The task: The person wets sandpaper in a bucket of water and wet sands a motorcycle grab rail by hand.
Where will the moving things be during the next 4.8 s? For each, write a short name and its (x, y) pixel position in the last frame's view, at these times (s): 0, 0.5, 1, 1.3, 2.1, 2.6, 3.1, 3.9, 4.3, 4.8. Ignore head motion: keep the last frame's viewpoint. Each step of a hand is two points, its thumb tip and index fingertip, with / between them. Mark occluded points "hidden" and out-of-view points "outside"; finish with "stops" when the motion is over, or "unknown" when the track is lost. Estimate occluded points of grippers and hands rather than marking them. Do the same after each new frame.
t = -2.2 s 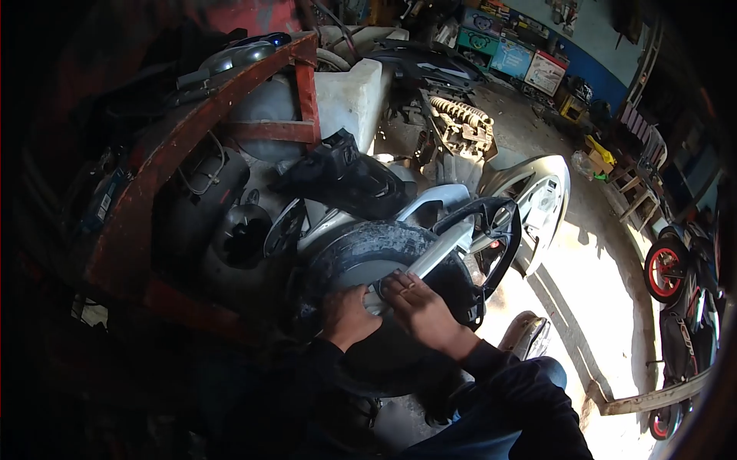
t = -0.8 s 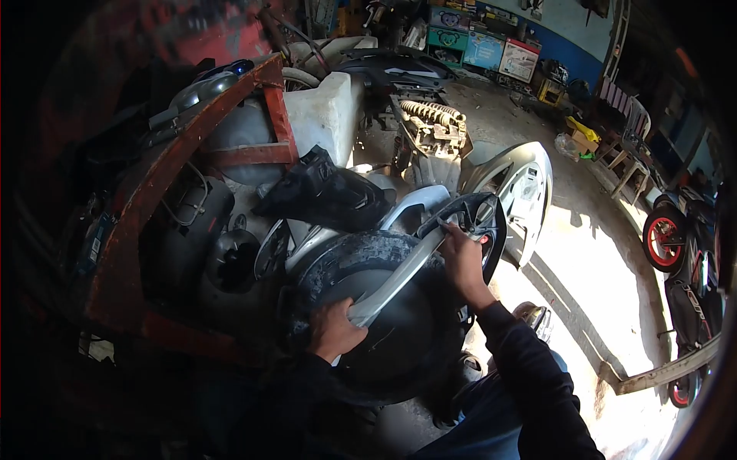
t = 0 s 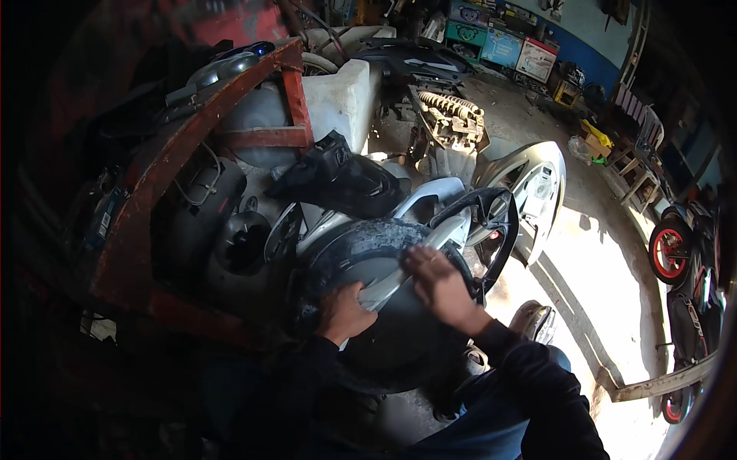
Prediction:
silver motorcycle grab rail: (389, 283) (382, 272) (387, 267) (387, 266) (389, 266) (387, 248) (364, 273) (373, 269) (378, 267) (378, 274)
dark sandpaper piece: (407, 255) (415, 241) (432, 208) (434, 195) (435, 193) (373, 267) (385, 228) (393, 238) (399, 232) (390, 255)
left hand: (369, 311)/(361, 294) (363, 302)/(354, 284) (367, 306)/(355, 286) (370, 307)/(361, 291) (373, 308)/(364, 291) (368, 292)/(355, 280) (367, 300)/(355, 283) stops
right hand: (417, 280)/(408, 262) (416, 283)/(407, 256) (431, 241)/(432, 214) (426, 219)/(433, 200) (429, 208)/(432, 192) (364, 294)/(369, 268) (382, 258)/(380, 235) (405, 272)/(390, 249) (407, 267)/(395, 245) (395, 294)/(383, 269)

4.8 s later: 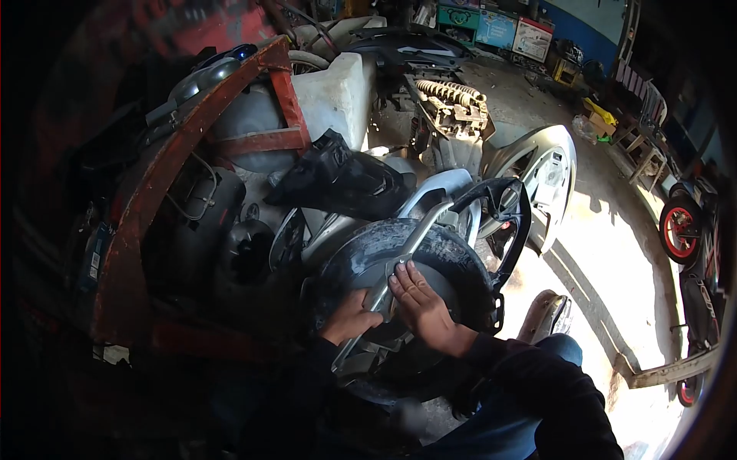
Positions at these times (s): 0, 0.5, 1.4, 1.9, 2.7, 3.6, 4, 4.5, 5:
silver motorcycle grab rail: (387, 284) (390, 276) (397, 276) (399, 268) (420, 254) (418, 306) (421, 313) (430, 334) (397, 303)
dark sandpaper piece: (398, 263) (414, 241) (436, 217) (388, 278) (401, 269) (451, 274) (488, 251) (529, 241) (443, 265)
left hand: (379, 315)/(378, 306) (379, 319)/(379, 307) (382, 317)/(382, 303) (384, 318)/(381, 306) (391, 307)/(385, 293) (394, 324)/(395, 305) (388, 335)/(391, 319) (395, 355)/(395, 341) (374, 315)/(377, 298)
right hand: (406, 304)/(392, 280) (421, 277)/(409, 251) (444, 252)/(433, 228) (412, 312)/(392, 289) (425, 306)/(404, 283) (461, 297)/(448, 276) (492, 270)/(485, 251) (540, 273)/(532, 245) (456, 302)/(442, 282)

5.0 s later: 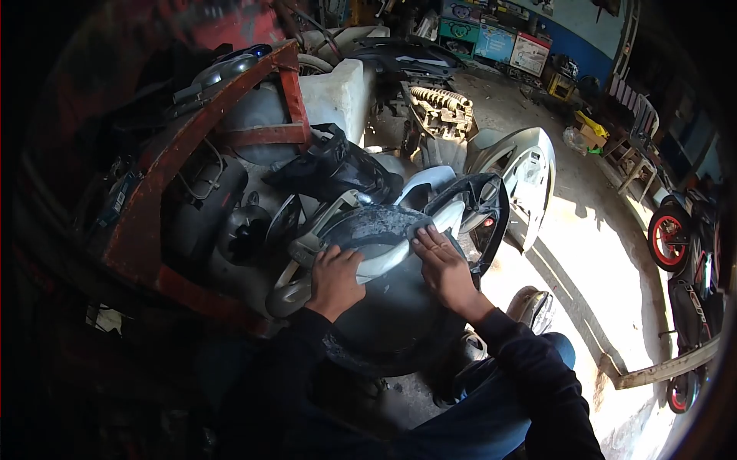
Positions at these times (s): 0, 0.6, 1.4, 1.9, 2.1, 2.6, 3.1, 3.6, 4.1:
silver motorcycle grab rail: (378, 264) (375, 270) (379, 263) (372, 250) (380, 250) (385, 244) (391, 249) (390, 268) (391, 286)
dark sandpaper piece: (418, 230) (389, 246) (447, 204) (378, 242) (413, 217) (423, 204) (419, 210) (416, 223) (416, 257)
left hand: (357, 275)/(360, 259) (360, 280)/(365, 264) (355, 275)/(359, 263) (367, 263)/(367, 247) (369, 263)/(368, 246) (376, 259)/(370, 240) (383, 266)/(377, 243) (383, 282)/(381, 261) (393, 298)/(375, 292)
right hand: (429, 265)/(416, 244) (402, 279)/(389, 259) (451, 221)/(449, 203) (391, 284)/(376, 261) (415, 256)/(404, 229) (431, 240)/(419, 214) (430, 244)/(416, 218) (424, 253)/(411, 232) (420, 267)/(416, 259)

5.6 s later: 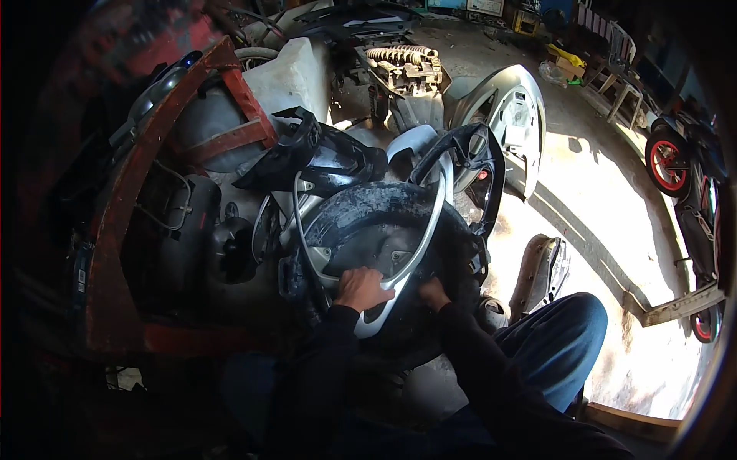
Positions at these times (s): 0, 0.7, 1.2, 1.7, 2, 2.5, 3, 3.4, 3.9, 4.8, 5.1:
silver motorcycle grab rail: (389, 281) (378, 257) (372, 239) (372, 240) (367, 249) (362, 255) (382, 246) (381, 246) (372, 256) (375, 243) (373, 244)
dark sandpaper piece: (425, 279) (401, 197) (394, 182) (392, 192) (377, 217) (370, 227) (421, 194) (419, 205) (381, 232) (397, 197) (391, 208)
left hand: (394, 294)/(377, 285) (395, 292)/(365, 274) (390, 271)/(359, 258) (389, 278)/(364, 256) (395, 276)/(367, 255) (397, 279)/(369, 244) (402, 281)/(366, 258) (401, 279)/(367, 260) (398, 275)/(370, 252) (394, 278)/(366, 254) (396, 279)/(370, 249)
right hand: (421, 281)/(418, 280) (402, 236)/(399, 212) (398, 219)/(393, 195) (399, 223)/(392, 203) (387, 253)/(377, 233) (388, 259)/(375, 243) (441, 176)/(418, 182) (420, 214)/(414, 185) (401, 253)/(385, 228) (406, 218)/(399, 198) (396, 233)/(387, 213)

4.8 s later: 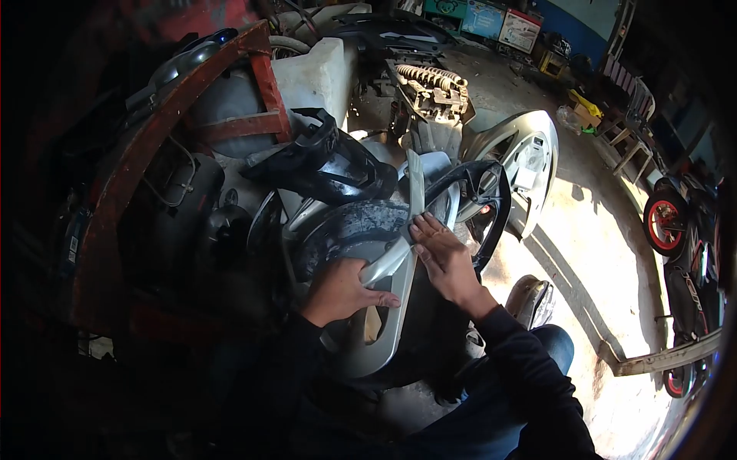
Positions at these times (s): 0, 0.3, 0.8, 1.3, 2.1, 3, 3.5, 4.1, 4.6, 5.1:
silver motorcycle grab rail: (382, 266) (380, 266) (373, 272) (369, 282) (374, 281) (379, 292) (394, 276) (383, 300) (374, 289) (373, 296)
dark sandpaper piece: (412, 225) (405, 235) (394, 244) (373, 265) (384, 266) (383, 273) (435, 237) (402, 284) (414, 256) (403, 274)
left hand: (396, 303)/(371, 274) (398, 305)/(375, 270) (397, 308)/(373, 275) (400, 305)/(374, 276) (398, 304)/(372, 273) (394, 293)/(388, 273) (397, 296)/(394, 275) (384, 298)/(383, 273) (380, 307)/(361, 293) (374, 306)/(361, 299)
right hand: (417, 247)/(414, 226) (406, 260)/(400, 239) (400, 273)/(393, 250) (396, 281)/(387, 258) (396, 290)/(389, 267) (396, 306)/(384, 282) (441, 238)/(431, 237) (406, 281)/(407, 271) (416, 263)/(415, 240) (419, 295)/(403, 271)

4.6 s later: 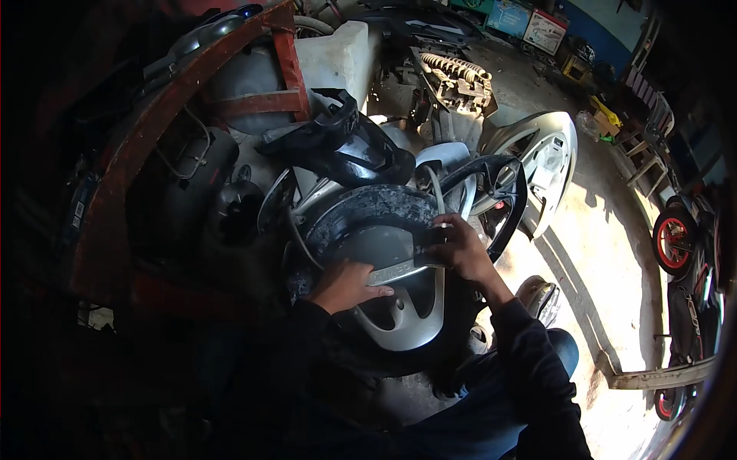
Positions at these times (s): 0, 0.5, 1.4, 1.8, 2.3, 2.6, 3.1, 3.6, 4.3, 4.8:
dark sandpaper piece: (430, 243) (417, 261) (449, 244) (397, 271) (401, 273) (416, 251) (422, 245) (430, 244) (448, 228) (437, 236)
left hand: (390, 292)/(372, 276) (385, 291)/(371, 283) (386, 294)/(373, 290) (389, 295)/(375, 292) (386, 291)/(373, 286) (387, 293)/(373, 288) (392, 292)/(380, 287) (391, 292)/(378, 285) (380, 290)/(369, 285) (378, 290)/(371, 285)
right hand: (431, 250)/(432, 227) (431, 283)/(417, 258) (450, 248)/(441, 238) (402, 288)/(400, 270) (404, 295)/(404, 277) (414, 271)/(418, 253) (409, 275)/(409, 257) (415, 270)/(418, 248) (461, 228)/(447, 220) (439, 246)/(434, 222)

